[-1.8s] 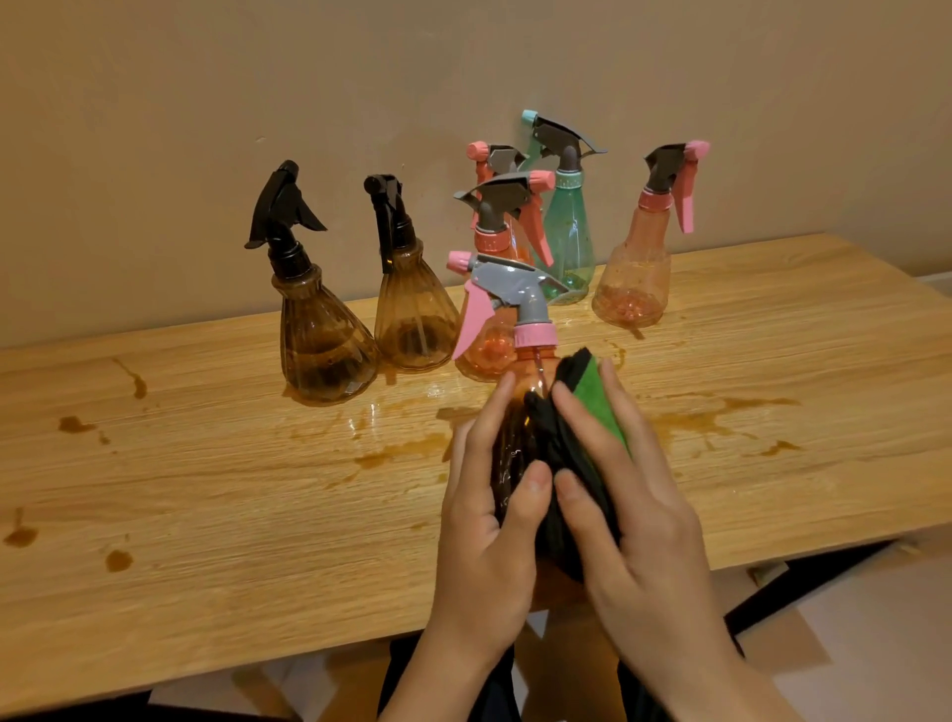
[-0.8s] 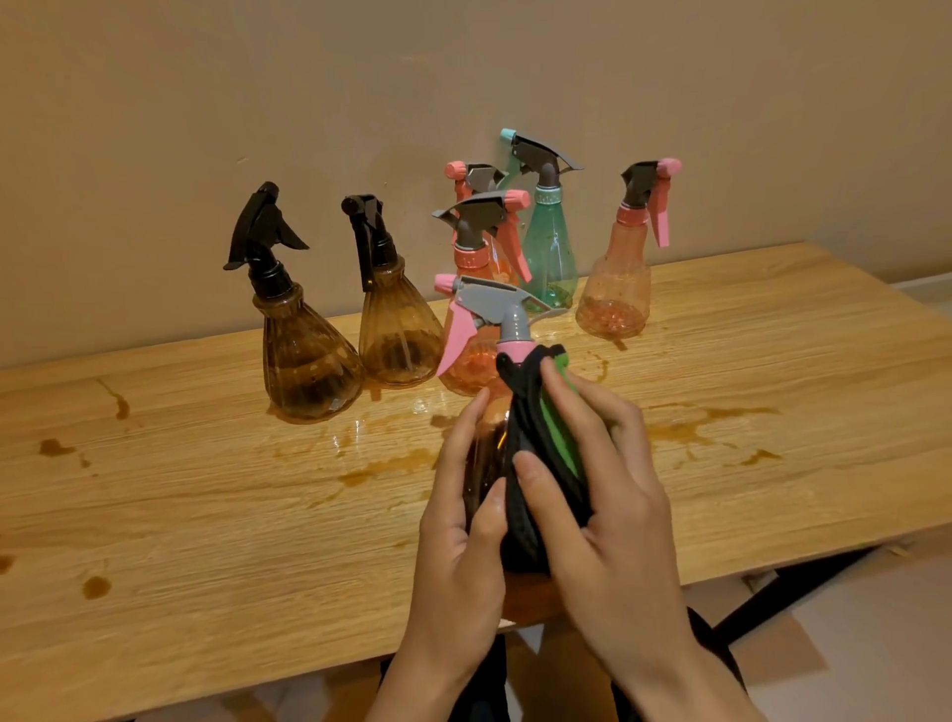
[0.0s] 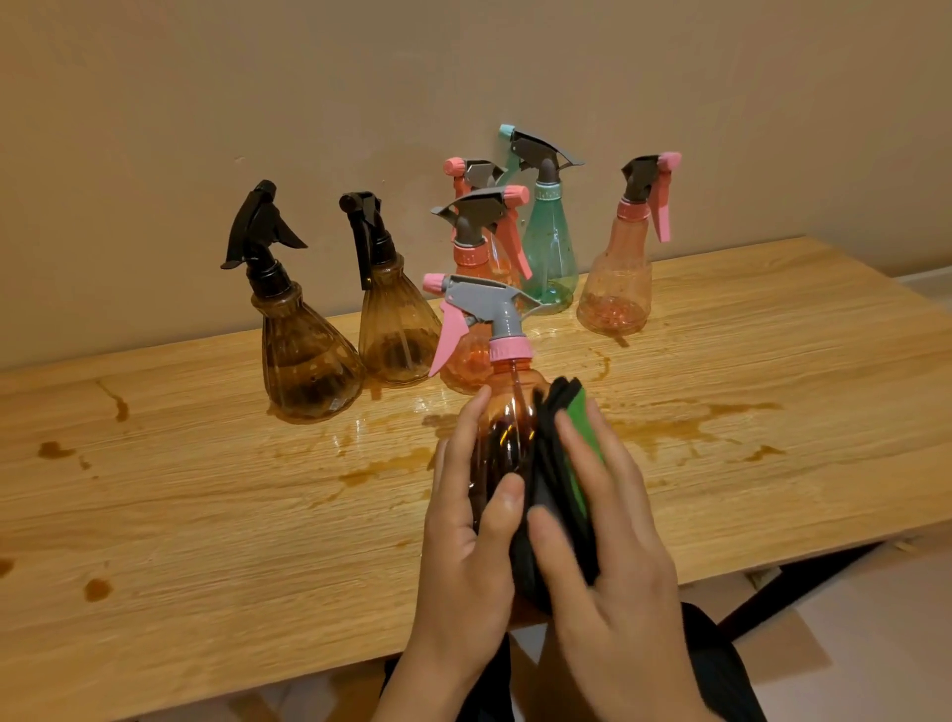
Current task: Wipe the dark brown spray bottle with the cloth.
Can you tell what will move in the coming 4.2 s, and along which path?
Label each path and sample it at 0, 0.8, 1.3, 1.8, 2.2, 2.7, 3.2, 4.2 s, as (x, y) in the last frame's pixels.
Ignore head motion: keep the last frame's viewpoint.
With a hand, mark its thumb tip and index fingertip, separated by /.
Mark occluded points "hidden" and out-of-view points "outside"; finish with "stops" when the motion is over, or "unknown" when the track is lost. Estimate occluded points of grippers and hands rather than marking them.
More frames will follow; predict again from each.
green and black cloth: (556, 479) (552, 460) (544, 448) (552, 456) (544, 434) (554, 432) (564, 432) (568, 459)
left hand: (533, 478)/(508, 386) (533, 473)/(511, 385) (525, 472)/(504, 385) (531, 475)/(509, 387) (531, 475)/(513, 387) (538, 476)/(513, 389) (539, 482)/(514, 389) (553, 477)/(490, 379)
right hand: (534, 500)/(552, 402) (534, 487)/(545, 390) (527, 470)/(525, 380) (527, 474)/(540, 380) (535, 431)/(521, 360) (543, 432)/(541, 354) (539, 420)/(545, 343) (545, 461)/(560, 371)

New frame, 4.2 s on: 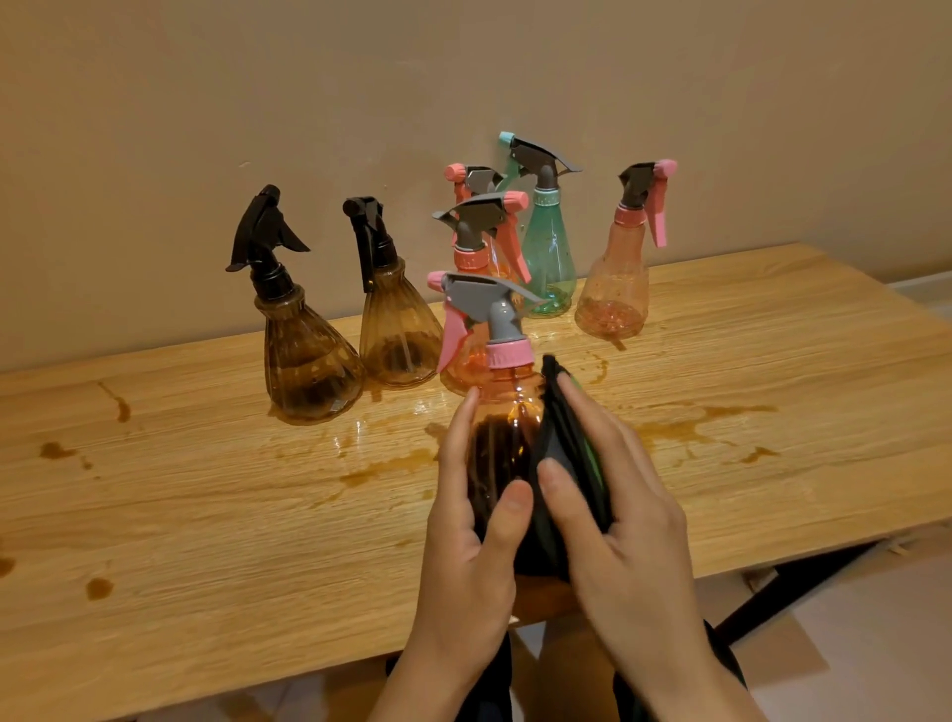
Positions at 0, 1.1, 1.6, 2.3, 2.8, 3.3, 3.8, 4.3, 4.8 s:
green and black cloth: (567, 459) (575, 457) (562, 478) (559, 446) (555, 475) (544, 514) (547, 489) (550, 467) (560, 458)
left hand: (552, 476)/(490, 380) (555, 477)/(507, 382) (549, 468)/(498, 379) (539, 464)/(500, 382) (535, 466)/(481, 375) (514, 458)/(483, 391) (534, 469)/(497, 388) (545, 475)/(507, 387) (548, 476)/(519, 392)
right hand: (544, 461)/(559, 372) (552, 461)/(564, 375) (542, 492)/(560, 400) (546, 449)/(552, 363) (534, 483)/(559, 391) (526, 559)/(529, 457) (535, 511)/(537, 421) (540, 486)/(537, 399) (549, 463)/(553, 379)

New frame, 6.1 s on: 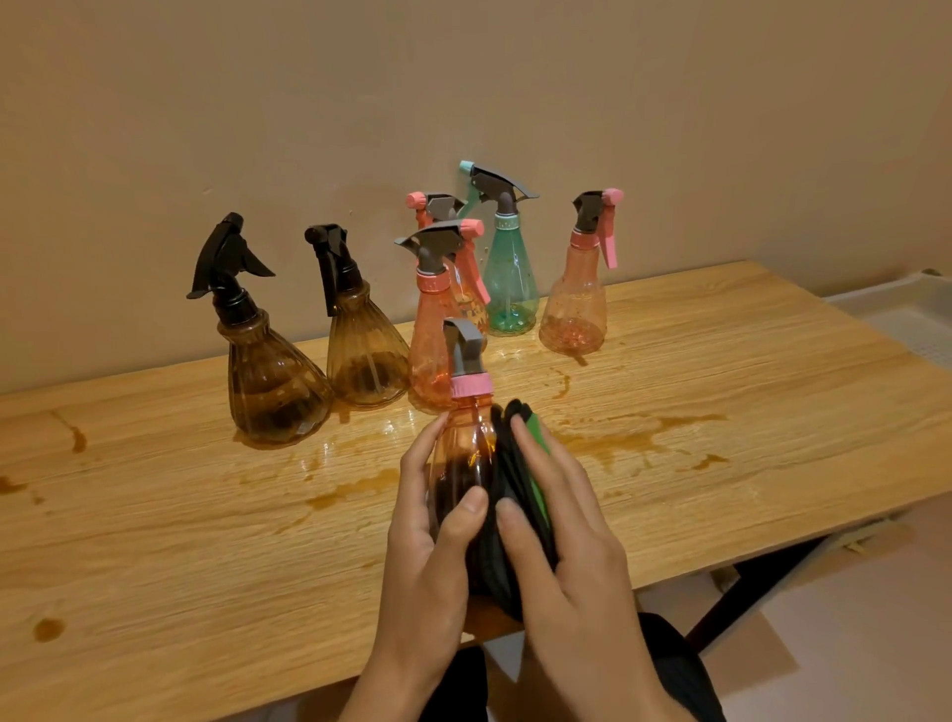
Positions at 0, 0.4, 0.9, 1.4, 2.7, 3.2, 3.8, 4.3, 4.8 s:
brown spray bottle with pink and grey trigger: (470, 462) (463, 452) (467, 458) (476, 456) (455, 462) (449, 454) (453, 452) (451, 453) (443, 455)
green and black cloth: (513, 493) (504, 515) (513, 513) (532, 478) (505, 525) (492, 523) (504, 507) (500, 513) (497, 525)
left hand: (494, 493)/(463, 410) (484, 499)/(451, 412) (488, 500)/(460, 413) (485, 487)/(453, 412) (500, 489)/(440, 407) (456, 470)/(426, 404) (471, 481)/(438, 409) (468, 484)/(435, 410) (443, 481)/(422, 411)
right hand: (505, 496)/(509, 412) (488, 533)/(488, 441) (492, 523)/(499, 430) (514, 480)/(528, 396) (488, 556)/(490, 456) (477, 563)/(470, 469) (480, 517)/(494, 425) (477, 530)/(500, 429) (473, 564)/(470, 468)

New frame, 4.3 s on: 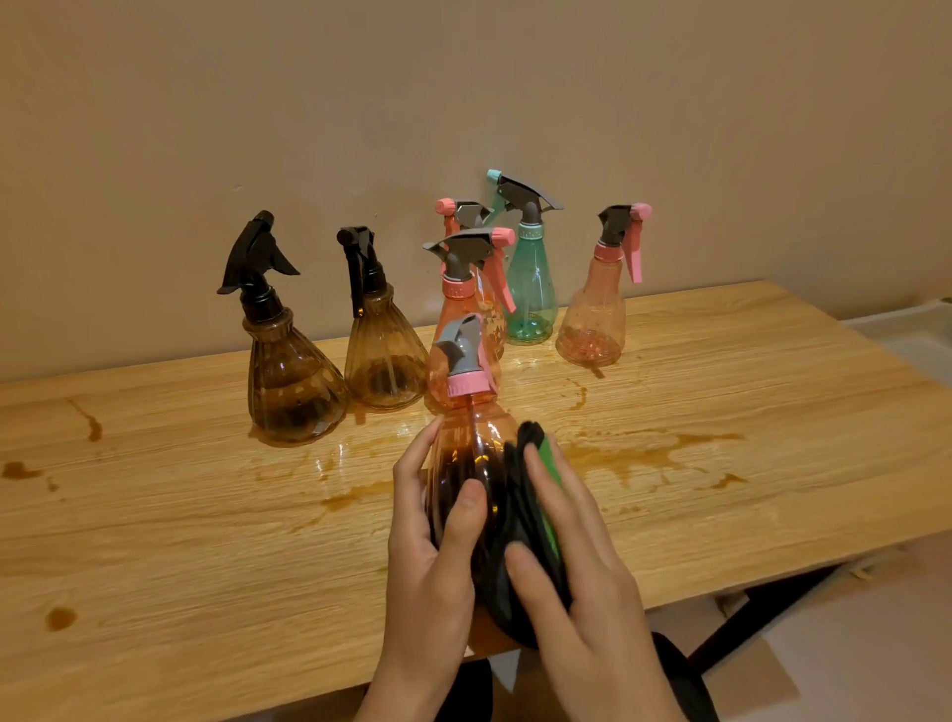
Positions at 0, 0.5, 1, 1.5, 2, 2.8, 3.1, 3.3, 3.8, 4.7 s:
brown spray bottle with pink and grey trigger: (478, 460) (470, 463) (470, 464) (473, 462) (488, 466) (481, 471) (488, 469) (485, 470) (498, 470) (504, 479)
green and black cloth: (527, 524) (523, 536) (532, 541) (520, 497) (535, 514) (532, 504) (536, 518) (528, 492) (547, 485) (563, 523)
left hand: (495, 493)/(462, 417) (470, 489)/(449, 416) (505, 521)/(446, 416) (494, 502)/(463, 409) (512, 499)/(479, 408) (508, 495)/(486, 416) (506, 492)/(488, 420) (506, 494)/(487, 416) (510, 491)/(490, 415) (507, 504)/(497, 425)
right hand: (502, 540)/(529, 439) (498, 574)/(498, 477) (523, 555)/(536, 454) (516, 502)/(515, 410) (520, 529)/(524, 436) (524, 519)/(510, 436) (534, 528)/(524, 444) (526, 495)/(521, 416) (526, 478)/(543, 389) (541, 515)/(567, 427)

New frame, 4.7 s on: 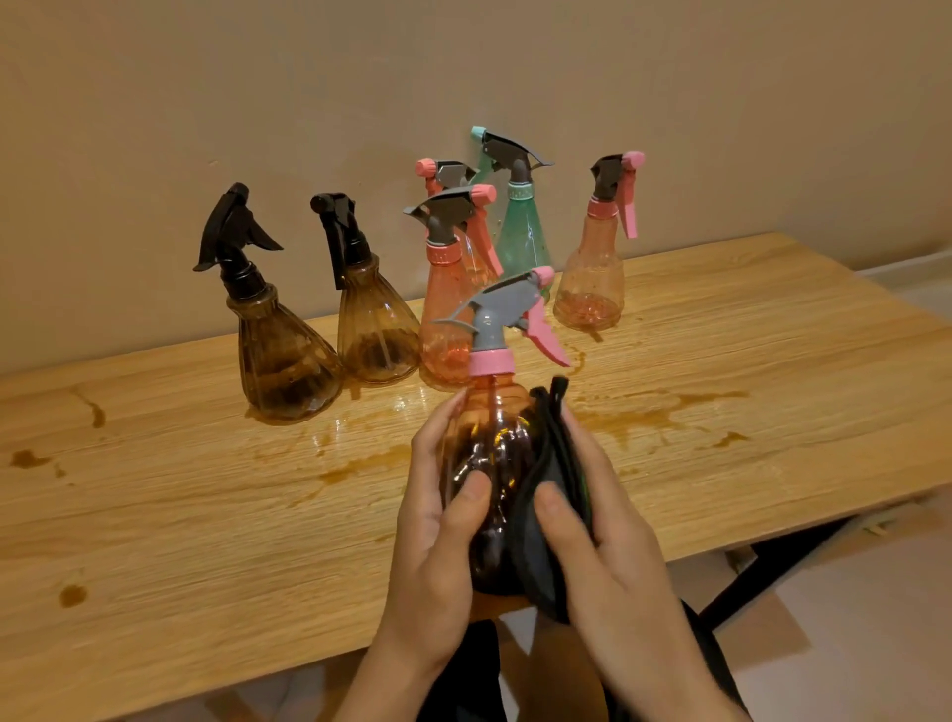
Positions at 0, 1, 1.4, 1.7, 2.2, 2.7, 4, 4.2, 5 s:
brown spray bottle with pink and grey trigger: (492, 447) (471, 443) (472, 437) (472, 439) (460, 437) (472, 436) (462, 442) (461, 441) (462, 435)
green and black cloth: (552, 488) (516, 480) (523, 466) (527, 488) (504, 491) (515, 505) (516, 478) (519, 520) (508, 494)
left hand: (495, 472)/(485, 392) (491, 468)/(468, 378) (492, 462)/(459, 376) (494, 463)/(454, 374) (480, 459)/(466, 386) (482, 454)/(463, 384) (458, 455)/(450, 386) (445, 452)/(443, 384) (484, 452)/(452, 379)
right hand: (529, 481)/(554, 390) (508, 495)/(517, 390) (515, 468)/(522, 371) (513, 480)/(524, 391) (490, 504)/(493, 406) (499, 516)/(514, 418) (489, 476)/(497, 386) (491, 524)/(510, 425) (493, 515)/(501, 412)

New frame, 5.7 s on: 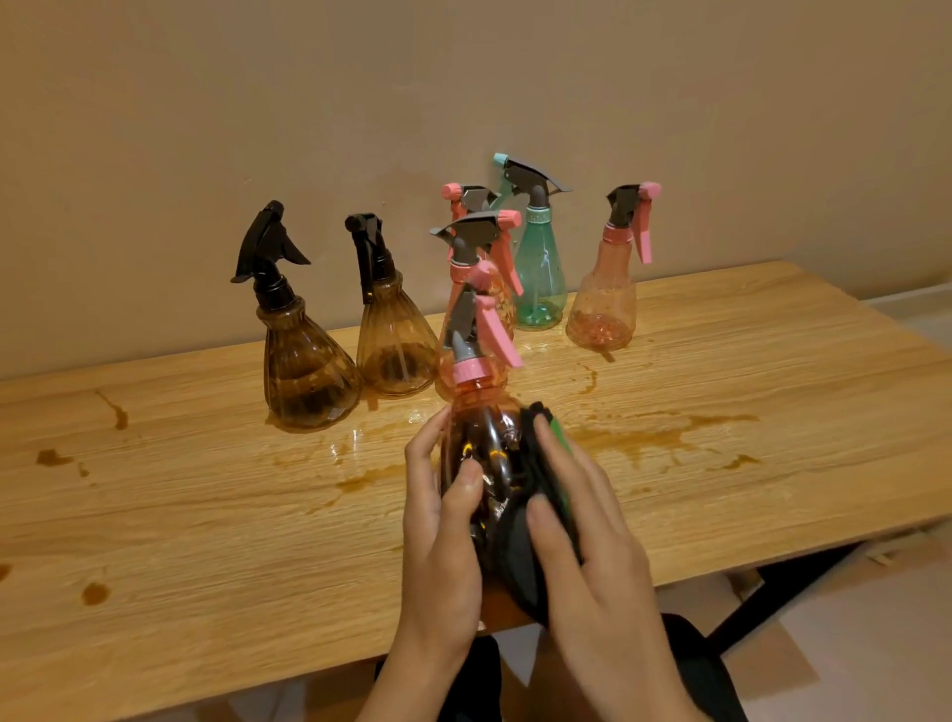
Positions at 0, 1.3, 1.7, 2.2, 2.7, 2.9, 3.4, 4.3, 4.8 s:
green and black cloth: (535, 502) (547, 470) (539, 527) (558, 487) (547, 486) (556, 529) (548, 522) (560, 509) (554, 462)
left hand: (492, 463)/(477, 405) (502, 465)/(486, 404) (476, 465)/(471, 407) (534, 462)/(486, 389) (513, 470)/(485, 398) (511, 473)/(482, 397) (499, 471)/(479, 405) (492, 457)/(477, 409) (529, 481)/(500, 406)
right hand: (526, 488)/(530, 408) (532, 459)/(540, 376) (506, 549)/(529, 447) (535, 479)/(558, 395) (533, 484)/(539, 398) (535, 537)/(547, 445) (521, 544)/(528, 446) (544, 483)/(574, 412) (537, 452)/(541, 370)

